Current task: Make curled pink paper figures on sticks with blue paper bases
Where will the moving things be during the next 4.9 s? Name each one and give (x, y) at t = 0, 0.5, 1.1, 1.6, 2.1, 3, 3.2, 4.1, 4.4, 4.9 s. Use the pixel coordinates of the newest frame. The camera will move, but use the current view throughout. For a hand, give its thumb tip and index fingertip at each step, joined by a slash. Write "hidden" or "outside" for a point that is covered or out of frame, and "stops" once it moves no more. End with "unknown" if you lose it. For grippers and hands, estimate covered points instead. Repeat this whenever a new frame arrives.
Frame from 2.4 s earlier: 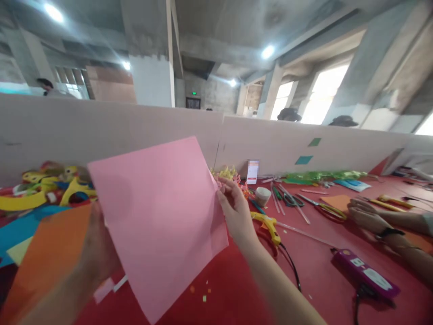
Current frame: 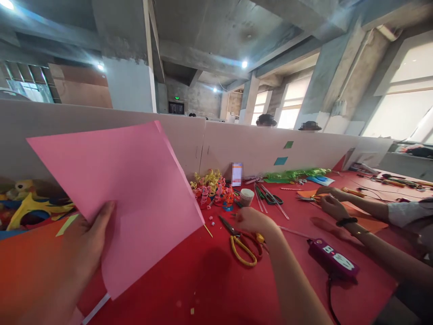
large pink paper sheet: (129, 194) (121, 194) (91, 193) (64, 188) (83, 187) (83, 187) (84, 187) (92, 186) (87, 182) (98, 186)
scissors with yellow and red handles: (241, 242) (230, 238) (182, 222) (170, 237) (173, 230) (173, 230) (173, 229) (175, 229) stops
left hand: (116, 202)/(113, 206) (103, 200)/(105, 199) (73, 199)/(74, 204) (43, 198)/(48, 195) (72, 196)/(76, 193) (71, 195)/(75, 193) (71, 194)/(73, 193) (88, 198)/(83, 190) (85, 197)/(84, 192) (90, 200)/(88, 200)
right hand: (233, 228)/(239, 230) (235, 248)/(240, 244) (207, 214)/(194, 230) (186, 231)/(192, 255) (187, 227)/(190, 246) (188, 228)/(194, 245) (189, 227)/(197, 244) (187, 233)/(193, 252) (192, 229)/(192, 250) (190, 229)/(190, 251)

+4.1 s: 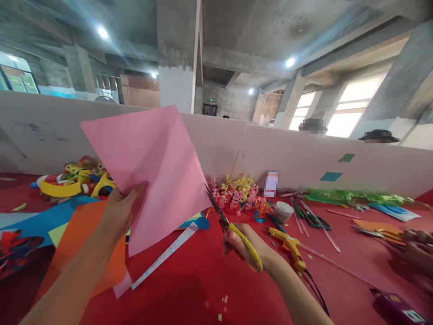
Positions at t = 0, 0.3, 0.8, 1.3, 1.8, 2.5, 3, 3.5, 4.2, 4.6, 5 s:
large pink paper sheet: (152, 172) (148, 167) (155, 172) (156, 172) (154, 170) (160, 174) (163, 176) (165, 177) (165, 179) (162, 180) (178, 195)
scissors with yellow and red handles: (230, 228) (232, 227) (232, 227) (231, 226) (231, 225) (234, 225) (235, 225) (235, 224) (237, 225) (237, 231) (239, 225)
left hand: (150, 181)/(145, 173) (147, 180)/(145, 175) (149, 182)/(146, 182) (151, 184)/(148, 181) (150, 183)/(147, 181) (154, 186)/(152, 184) (156, 188)/(155, 185) (157, 188)/(156, 184) (158, 187)/(156, 185) (154, 185)/(152, 183) (168, 193)/(165, 194)
right hand: (227, 233)/(228, 252) (232, 230)/(227, 250) (230, 230)/(225, 250) (230, 228)/(226, 246) (231, 228)/(232, 242) (234, 229)/(230, 252) (234, 227)/(231, 244) (232, 226)/(233, 241) (237, 220)/(226, 246) (233, 213)/(235, 248) (234, 212)/(228, 245)

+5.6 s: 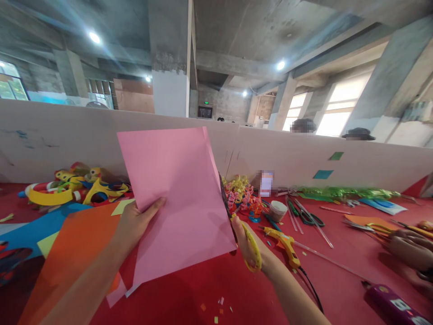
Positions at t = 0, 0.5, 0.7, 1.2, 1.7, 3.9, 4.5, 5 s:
large pink paper sheet: (176, 202) (175, 201) (174, 201) (181, 206) (183, 207) (183, 221) (184, 220) (181, 228)
left hand: (166, 200)/(164, 202) (166, 199)/(164, 201) (166, 199)/(164, 200) (155, 198)/(157, 196) (166, 203)/(169, 196) (161, 203)/(165, 194) (163, 203)/(167, 195) (165, 207)/(168, 200)

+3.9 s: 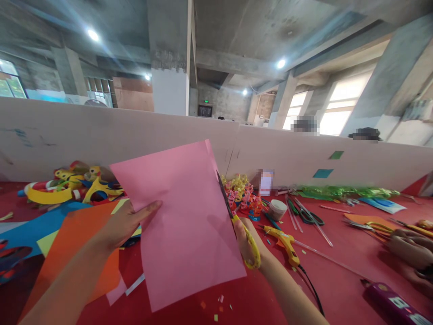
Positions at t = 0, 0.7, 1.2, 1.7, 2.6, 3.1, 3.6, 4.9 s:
large pink paper sheet: (183, 219) (184, 218) (183, 227) (191, 231) (188, 226) (190, 230) (184, 233) hidden
scissors with yellow and red handles: (234, 220) (233, 219) (235, 219) (236, 218) (235, 217) (237, 218) (237, 217) (269, 214)
left hand: (161, 202)/(164, 193) (162, 202)/(167, 194) (165, 205)/(168, 198) (167, 211)/(170, 200) (167, 208)/(172, 201) (169, 212)/(175, 204) (169, 214)/(175, 206) unknown

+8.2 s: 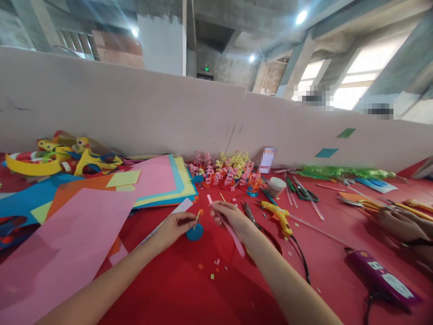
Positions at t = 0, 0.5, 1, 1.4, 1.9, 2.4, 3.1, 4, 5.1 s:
thin pink paper strip: (231, 233) (221, 268) stops
stick with round blue paper base: (195, 229) (193, 228) (193, 227) (191, 223) (190, 223) (189, 224) (190, 224) (190, 224) (184, 222)
yellow hot glue gun: (279, 215) (279, 215) (279, 214) (261, 198) (204, 214) (203, 219) (207, 219) (209, 218) (274, 219)
left hand: (198, 222)/(199, 221) (196, 221)/(195, 220) (195, 220)/(195, 218) (191, 213)/(192, 213) (190, 214)/(191, 214) (191, 215)/(191, 215) (191, 215)/(192, 214) (191, 216)/(192, 216) (187, 212)/(187, 211)
right hand: (211, 204)/(212, 209) (250, 208)/(248, 208) (277, 218)/(284, 223) (255, 213)/(253, 205) (212, 222)/(209, 216) (209, 222)/(211, 228) (210, 222)/(210, 230) (211, 220)/(212, 229) (270, 219)/(276, 224)

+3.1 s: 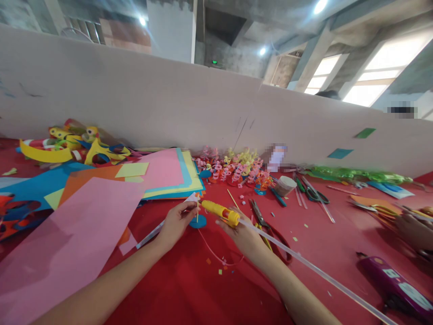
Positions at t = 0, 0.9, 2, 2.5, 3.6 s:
thin pink paper strip: (225, 264) (225, 264) (225, 264) (230, 234) (222, 216)
stick with round blue paper base: (198, 218) (198, 217) (192, 215) (193, 229) (192, 231)
yellow hot glue gun: (223, 213) (224, 212) (285, 218) (285, 222) (285, 222)
right hand: (218, 217)/(218, 224) (221, 215)/(220, 223) (279, 218)/(284, 223) (214, 222)/(212, 226) (202, 208)/(198, 208)

